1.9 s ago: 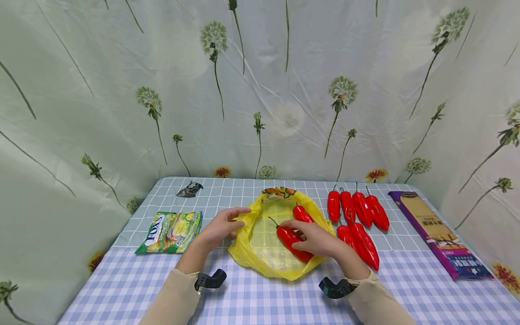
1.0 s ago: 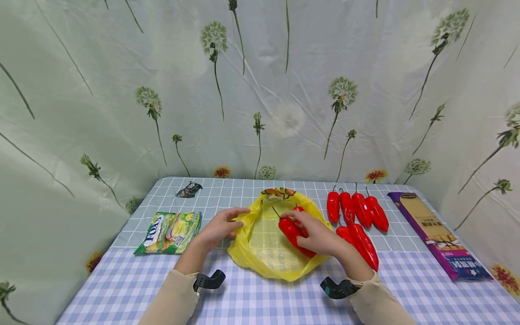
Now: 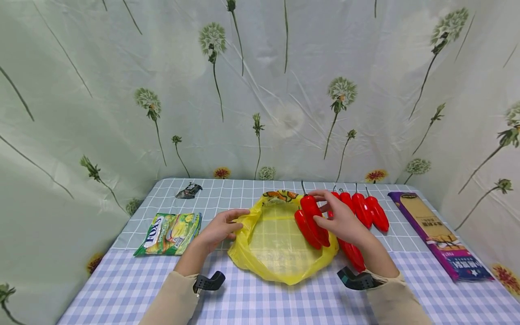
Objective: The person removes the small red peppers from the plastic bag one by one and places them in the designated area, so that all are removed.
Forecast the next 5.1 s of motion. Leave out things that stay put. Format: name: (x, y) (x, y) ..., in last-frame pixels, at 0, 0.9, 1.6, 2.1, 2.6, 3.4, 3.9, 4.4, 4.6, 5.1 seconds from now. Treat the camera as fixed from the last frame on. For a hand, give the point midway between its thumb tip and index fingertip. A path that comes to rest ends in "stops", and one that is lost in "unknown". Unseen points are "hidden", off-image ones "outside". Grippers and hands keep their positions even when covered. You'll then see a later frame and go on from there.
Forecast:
red pepper: (315, 219) (353, 217) (373, 228) (379, 235) (380, 241) (381, 250) stops
right hand: (310, 208) (347, 207) (363, 215) (369, 227) (371, 231) (371, 230) (363, 219) (351, 210) (346, 209) (327, 214)

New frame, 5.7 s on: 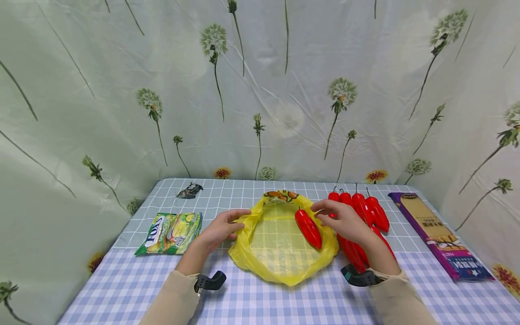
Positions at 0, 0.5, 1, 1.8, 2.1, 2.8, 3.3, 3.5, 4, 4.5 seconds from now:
red pepper: (309, 229) (309, 229) (309, 230) (304, 233) (301, 234) (299, 237) (299, 232) (301, 227) (305, 222) (321, 225)
right hand: (313, 216) (308, 219) (302, 225) (297, 232) (295, 235) (294, 240) (293, 228) (295, 220) (300, 213) (314, 213)

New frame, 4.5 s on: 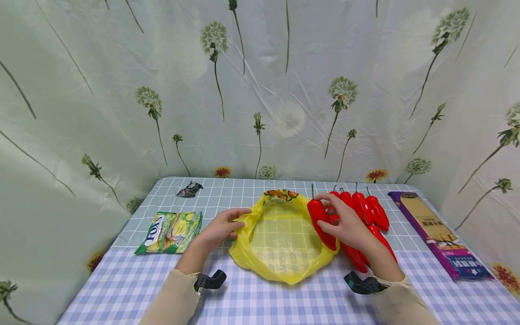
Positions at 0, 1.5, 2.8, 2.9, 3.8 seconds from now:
red pepper: (322, 224) (379, 221) (398, 241) (399, 241) (399, 245)
right hand: (315, 213) (369, 207) (389, 226) (390, 226) (387, 229)

